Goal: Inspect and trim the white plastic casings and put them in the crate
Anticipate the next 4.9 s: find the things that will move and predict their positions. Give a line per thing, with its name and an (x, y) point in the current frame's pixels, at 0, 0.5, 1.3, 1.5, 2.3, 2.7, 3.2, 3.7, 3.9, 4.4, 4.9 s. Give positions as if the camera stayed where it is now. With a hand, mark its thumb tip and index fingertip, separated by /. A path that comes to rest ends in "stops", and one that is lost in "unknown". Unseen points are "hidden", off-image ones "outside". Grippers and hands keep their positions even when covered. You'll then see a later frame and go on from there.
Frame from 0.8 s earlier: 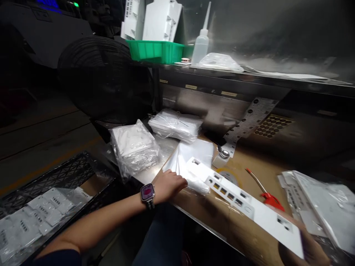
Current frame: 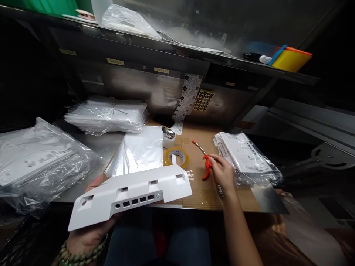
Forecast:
white plastic casing: (138, 193) (119, 196) (124, 187) (120, 188) (121, 185) (127, 178) (121, 184) (115, 195) (118, 198) (116, 201) (126, 196)
small white wiping pad: (174, 159) (174, 159) hidden hidden (179, 154) (200, 170) (201, 174) (203, 181) (194, 177) (188, 176) (190, 178)
right hand: (210, 158)/(207, 155) (201, 160)/(199, 159) (185, 162)/(185, 161) (173, 160)/(174, 157) (177, 157)/(177, 152) (195, 174)/(199, 167) (198, 175)/(196, 172) (192, 180)/(193, 181) (184, 179)/(181, 178) (177, 178)/(174, 181) (178, 178)/(178, 183)

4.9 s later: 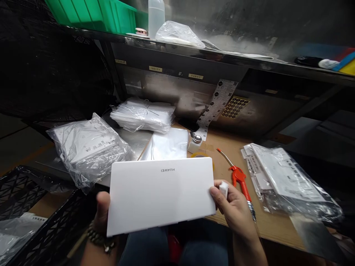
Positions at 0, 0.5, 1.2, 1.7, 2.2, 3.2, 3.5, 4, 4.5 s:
white plastic casing: (161, 194) (169, 190) (170, 186) (136, 178) (138, 174) (147, 169) (149, 170) (143, 179) (143, 187)
small white wiping pad: (224, 189) (230, 192) (236, 206) (202, 137) (202, 135) (132, 212) (137, 214) (198, 179) (207, 173)
left hand: (101, 188)/(131, 181) (145, 198)/(147, 196) (96, 176)/(126, 158) (110, 186)/(115, 165) (115, 182)/(122, 167) (133, 175)/(150, 157) (136, 176)/(149, 157) (109, 191)/(115, 156) (111, 199)/(112, 168)
right hand: (212, 187)/(208, 191) (218, 191)/(212, 183) (223, 201)/(220, 198) (195, 141)/(199, 135) (204, 133)/(205, 134) (140, 211)/(131, 208) (146, 212)/(139, 209) (202, 184)/(199, 180) (210, 176)/(207, 172)

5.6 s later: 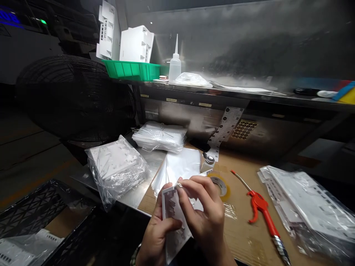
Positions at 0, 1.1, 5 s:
white plastic casing: (176, 220) (89, 216) (152, 255)
small white wiping pad: (179, 185) (212, 186) (212, 186)
left hand: (180, 218)/(168, 186) (91, 230)/(96, 209) (125, 237)/(131, 227)

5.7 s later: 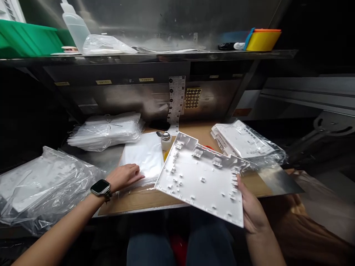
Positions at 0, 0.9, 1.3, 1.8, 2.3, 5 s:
white plastic casing: (202, 180) (208, 187) (207, 189) (210, 188) (196, 191) hidden
left hand: (144, 176)/(137, 177) (131, 169)/(132, 169) (138, 183)/(141, 176) (135, 178)/(134, 177) (135, 172)/(132, 169) unknown
right hand: (232, 176)/(219, 172) (232, 183)/(225, 180) (231, 184)/(225, 181) (234, 186)/(225, 183) (222, 184)/(213, 182) unknown

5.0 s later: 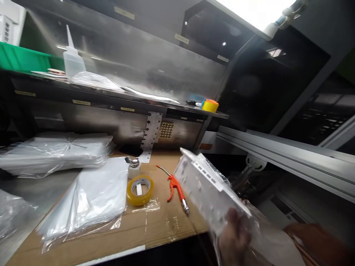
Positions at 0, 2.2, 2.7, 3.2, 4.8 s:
white plastic casing: hidden (102, 223) (72, 243) (98, 233) (40, 251)
small white wiping pad: (139, 190) (139, 190) (139, 190) (139, 190) (130, 196)

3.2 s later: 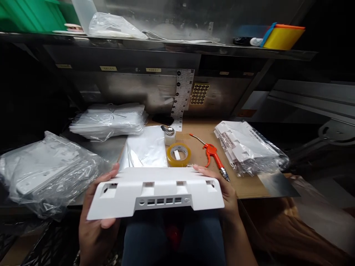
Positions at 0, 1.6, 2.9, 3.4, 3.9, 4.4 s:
white plastic casing: (158, 192) (119, 193) (132, 191) (136, 196) (140, 193) (145, 195)
small white wiping pad: (177, 155) (178, 162) (207, 177) (201, 177) (200, 176) (194, 168)
left hand: (110, 216)/(111, 175) (77, 212)/(82, 178) (32, 221)/(91, 187) (41, 220)/(98, 184) (55, 214)/(102, 186) (103, 199)/(120, 184)
right hand: (203, 185)/(201, 171) (176, 163)/(175, 157) (206, 173)/(207, 172) (202, 173)/(199, 173) (200, 171)/(196, 172) (195, 168)/(191, 167)

